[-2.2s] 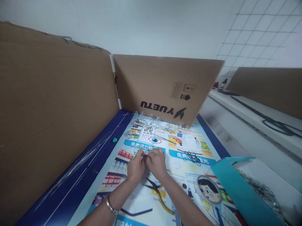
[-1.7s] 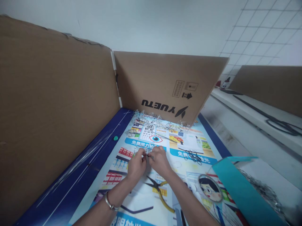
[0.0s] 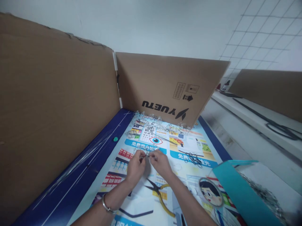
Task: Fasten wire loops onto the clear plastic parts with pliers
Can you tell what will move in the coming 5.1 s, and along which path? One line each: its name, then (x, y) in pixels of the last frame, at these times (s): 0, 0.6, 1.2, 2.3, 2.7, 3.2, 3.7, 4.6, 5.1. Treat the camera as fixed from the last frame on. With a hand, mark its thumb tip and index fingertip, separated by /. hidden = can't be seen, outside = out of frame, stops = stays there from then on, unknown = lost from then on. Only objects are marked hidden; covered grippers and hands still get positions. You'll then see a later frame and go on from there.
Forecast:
left hand: (144, 158)/(145, 156) (144, 158)/(146, 155) (148, 156)/(149, 153) (145, 155)/(145, 153) (146, 155)/(146, 152) (147, 153)/(145, 150) (146, 152)/(145, 150) (143, 151)/(142, 149) (142, 151)/(142, 149)
right hand: (152, 157)/(149, 157) (153, 154)/(151, 154) (154, 156)/(152, 157) (153, 161)/(151, 162) (153, 162)/(151, 163) (153, 161)/(151, 163) (156, 157)/(153, 155) (154, 159)/(151, 159) (157, 157)/(154, 156)

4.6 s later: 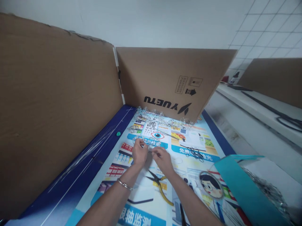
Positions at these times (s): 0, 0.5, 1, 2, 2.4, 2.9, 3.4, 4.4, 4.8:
left hand: (144, 145)/(143, 142) (144, 144)/(143, 142) (145, 147)/(145, 145) (143, 147)/(144, 145) (145, 148)/(146, 146) (146, 149)/(146, 147) stops

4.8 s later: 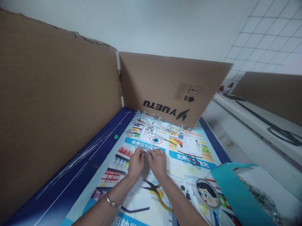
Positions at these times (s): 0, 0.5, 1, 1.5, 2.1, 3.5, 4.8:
small clear plastic part with wire loops: (146, 153) (146, 153) (148, 155) (150, 155) (152, 154) (150, 156) (150, 155)
left hand: (143, 155)/(145, 153) (143, 155)/(144, 154) (144, 156)/(143, 154) (148, 159)/(144, 157) (152, 155)/(150, 153) (147, 158)/(150, 158) (147, 157)/(149, 157)
right hand: (150, 154)/(147, 154) (150, 154)/(147, 156) (153, 155)/(152, 157) (154, 155)/(153, 157) (154, 156)/(153, 159) (154, 158)/(151, 161) (153, 155)/(151, 157)

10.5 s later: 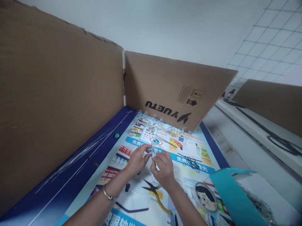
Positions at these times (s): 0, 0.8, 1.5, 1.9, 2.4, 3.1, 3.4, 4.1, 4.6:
small clear plastic part with wire loops: (152, 153) (152, 157) (150, 159) (149, 157) stops
left hand: (149, 154)/(152, 147) (147, 159)/(151, 157) (148, 160)/(151, 163) (148, 160)/(151, 164) (153, 160)/(156, 159) (152, 157)/(152, 160) (150, 154)/(150, 157) (151, 155)/(151, 154) (149, 153)/(149, 154)
right hand: (155, 160)/(152, 162) (156, 161)/(152, 161) (154, 164)/(149, 163) (152, 166)/(148, 166) (154, 164)/(150, 165) (151, 167)/(146, 164) (150, 171)/(145, 170) (150, 171)/(144, 168) (150, 167)/(147, 165)

